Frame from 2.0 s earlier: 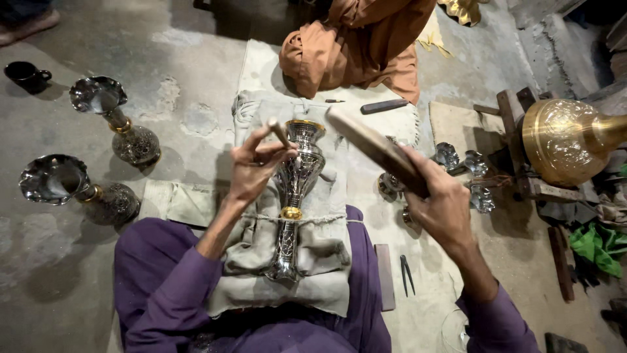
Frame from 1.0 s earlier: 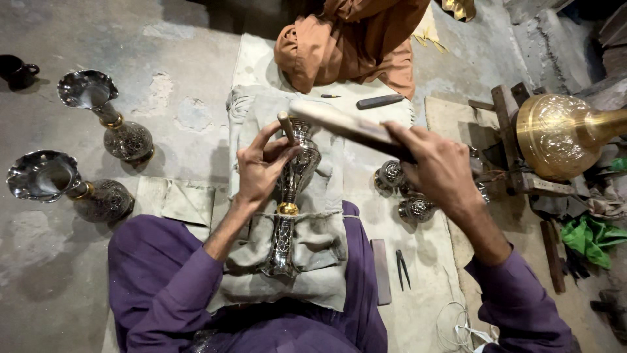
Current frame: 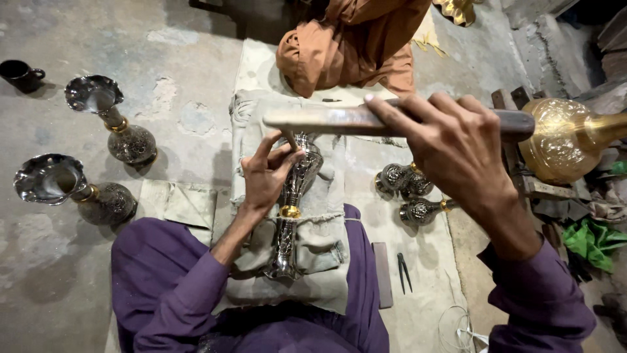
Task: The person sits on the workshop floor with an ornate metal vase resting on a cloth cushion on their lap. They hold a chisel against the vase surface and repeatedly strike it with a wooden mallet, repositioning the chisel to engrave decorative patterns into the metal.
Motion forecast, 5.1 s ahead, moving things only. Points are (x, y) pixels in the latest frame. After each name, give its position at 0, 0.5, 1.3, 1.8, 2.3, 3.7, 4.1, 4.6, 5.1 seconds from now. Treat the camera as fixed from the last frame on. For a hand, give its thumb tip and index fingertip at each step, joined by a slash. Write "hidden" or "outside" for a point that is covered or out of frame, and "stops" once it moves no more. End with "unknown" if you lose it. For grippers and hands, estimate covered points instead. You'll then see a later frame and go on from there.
flat wooden mallet: (397, 122) (373, 103) (366, 105) (365, 102) (381, 114) (393, 119) (365, 94) (381, 112) (396, 117)
right hand: (403, 121)/(376, 95) (408, 123)/(389, 90) (403, 125)/(388, 95) (401, 127)/(388, 86) (404, 125)/(388, 91) (404, 121)/(384, 98) (402, 123)/(394, 80) (406, 119)/(389, 86) (408, 118)/(388, 94)

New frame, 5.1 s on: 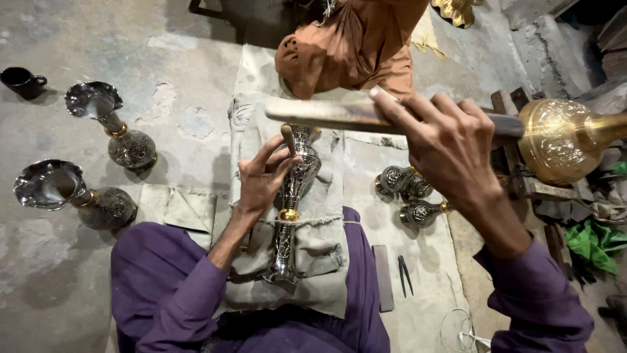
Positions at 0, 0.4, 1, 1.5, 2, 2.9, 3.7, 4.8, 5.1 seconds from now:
flat wooden mallet: (392, 120) (369, 107) (390, 123) (382, 121) (366, 117) (353, 115) (385, 124) stops
right hand: (404, 120)/(384, 97) (401, 126)/(383, 100) (402, 126)/(385, 101) (404, 128)/(388, 101) (400, 128)/(386, 100) (392, 132)/(376, 89) (391, 124)/(372, 99) (408, 124)/(382, 104) (400, 122)/(381, 109)

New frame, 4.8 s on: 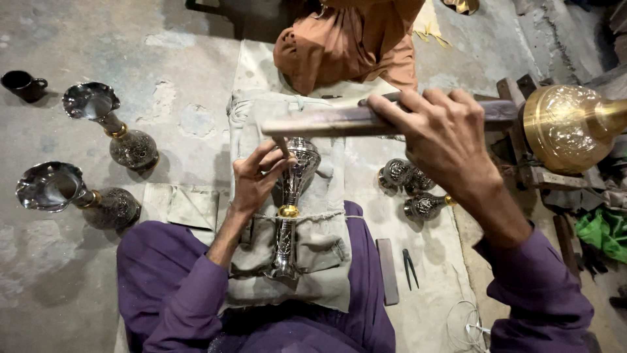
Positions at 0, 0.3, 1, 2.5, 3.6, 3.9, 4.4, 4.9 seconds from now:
flat wooden mallet: (387, 121) (384, 117) (354, 80) (330, 116) (378, 83) (364, 99) (352, 95) (365, 97)
small metal chisel: (283, 146) (283, 147) (285, 148) (286, 144) (305, 124) stops
left hand: (294, 159)/(287, 133) (293, 160)/(285, 131) (291, 161)/(285, 131) (295, 155)/(290, 127) (308, 146)/(306, 117) (308, 145)/(301, 114) stops
right hand: (407, 115)/(379, 94) (398, 113)/(379, 100) (389, 120)/(371, 89) (364, 128)/(343, 93) (390, 138)/(407, 95) (399, 139)/(395, 92) (398, 125)/(390, 85) (407, 119)/(393, 81)

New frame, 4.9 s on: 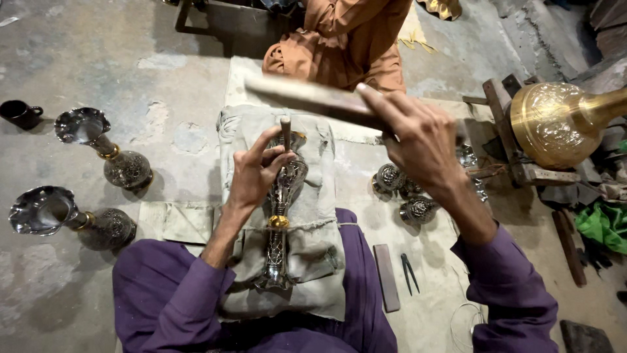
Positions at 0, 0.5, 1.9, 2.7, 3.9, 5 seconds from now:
flat wooden mallet: (343, 106) (359, 108) (352, 95) (350, 83) (364, 110) (336, 62)
right hand: (385, 125)/(367, 89) (386, 121)/(369, 89) (396, 118)/(381, 81) (386, 117)/(371, 89) (388, 116)/(368, 89) (377, 106)/(367, 63)

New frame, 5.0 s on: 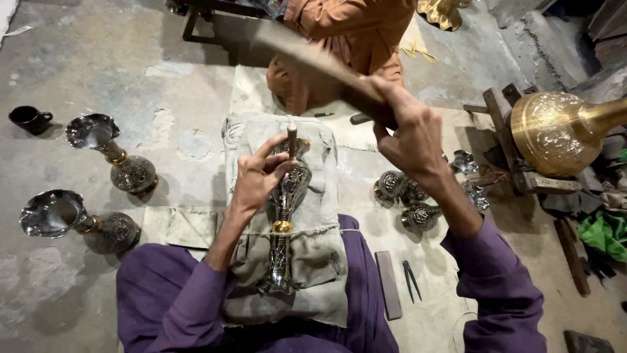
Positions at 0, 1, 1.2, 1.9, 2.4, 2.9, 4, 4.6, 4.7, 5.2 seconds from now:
flat wooden mallet: (338, 76) (374, 139) (372, 118) (384, 96) (388, 85) (373, 108) (386, 98) (381, 137) (375, 128) (387, 237)
small metal chisel: (292, 143) (304, 148) (304, 146) (304, 142) (304, 143) (305, 142) (306, 141) (307, 140) (307, 143) (198, 184)
left hand: (295, 163)/(291, 133) (303, 165)/(300, 136) (302, 165)/(298, 138) (302, 160)/(301, 132) (302, 160)/(299, 132) (300, 161)/(298, 134) (300, 162)/(299, 133) (289, 167)/(300, 131) (296, 165)/(299, 137) (218, 198)/(199, 177)
right hand: (377, 118)/(368, 77) (397, 153)/(385, 124) (400, 144)/(392, 114) (406, 137)/(398, 104) (399, 131)/(400, 100) (403, 128)/(392, 95) (403, 140)/(402, 108) (404, 152)/(396, 120) (407, 156)/(396, 126) (319, 263)/(330, 255)

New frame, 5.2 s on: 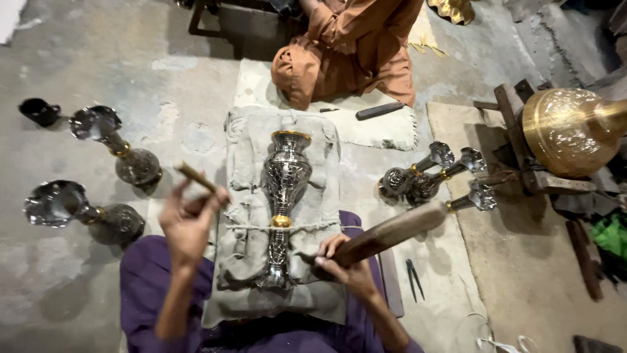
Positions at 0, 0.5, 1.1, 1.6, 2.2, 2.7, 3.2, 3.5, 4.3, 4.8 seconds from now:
flat wooden mallet: (387, 235) (253, 288) (240, 301) (371, 226) (350, 182) (375, 174) (376, 169) (346, 176) (353, 151) (353, 159)
small metal chisel: (199, 179) (242, 214) (252, 214) (295, 177) (304, 183) (305, 183) (306, 181) (303, 182) (290, 180) (291, 180)
left hand: (218, 193)/(200, 172) (265, 227)/(245, 206) (269, 231)/(252, 203) (289, 196)/(297, 167) (290, 201)/(303, 174) (292, 201)/(305, 173) (293, 201)/(305, 173) (288, 201)/(303, 175) (293, 198)/(288, 171) (288, 197)/(285, 171)
right hand: (319, 259)/(329, 252) (300, 300)/(299, 278) (305, 309)/(293, 284) (325, 260)/(331, 251) (371, 207)/(368, 176) (382, 194)/(384, 163) (376, 187)/(381, 156) (380, 194)/(368, 166) (359, 196)/(371, 163) (386, 178)/(378, 142)

